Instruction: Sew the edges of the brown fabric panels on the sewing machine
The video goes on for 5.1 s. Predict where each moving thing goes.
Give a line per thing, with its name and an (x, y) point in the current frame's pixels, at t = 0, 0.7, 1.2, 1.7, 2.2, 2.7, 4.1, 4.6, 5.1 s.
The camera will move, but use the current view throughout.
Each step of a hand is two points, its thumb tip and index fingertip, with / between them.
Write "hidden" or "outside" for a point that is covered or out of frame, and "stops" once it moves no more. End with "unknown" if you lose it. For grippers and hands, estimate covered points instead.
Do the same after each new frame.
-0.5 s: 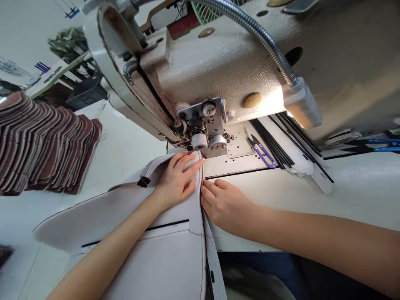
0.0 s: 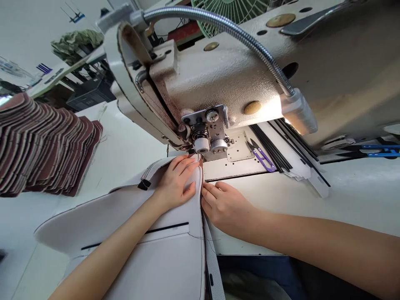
white-lined brown fabric panel with edge strip: (153, 235) (152, 233) (146, 237) (143, 244) (142, 243) (142, 239) (120, 234) (113, 228) (125, 244)
left hand: (192, 181)/(200, 164) (192, 181)/(202, 162) (193, 179)/(202, 162) (194, 178)/(202, 161) (194, 177)/(201, 160) (193, 175)/(201, 160) (188, 258)/(192, 245) (183, 237)/(187, 239) (194, 238)/(189, 249)
right hand: (207, 200)/(203, 199) (205, 198)/(201, 194) (207, 196)/(204, 193) (207, 193)/(204, 193) (207, 191)/(205, 193) (207, 189)/(203, 188) (207, 225)/(205, 222) (205, 230)/(201, 223) (206, 237)/(200, 228)

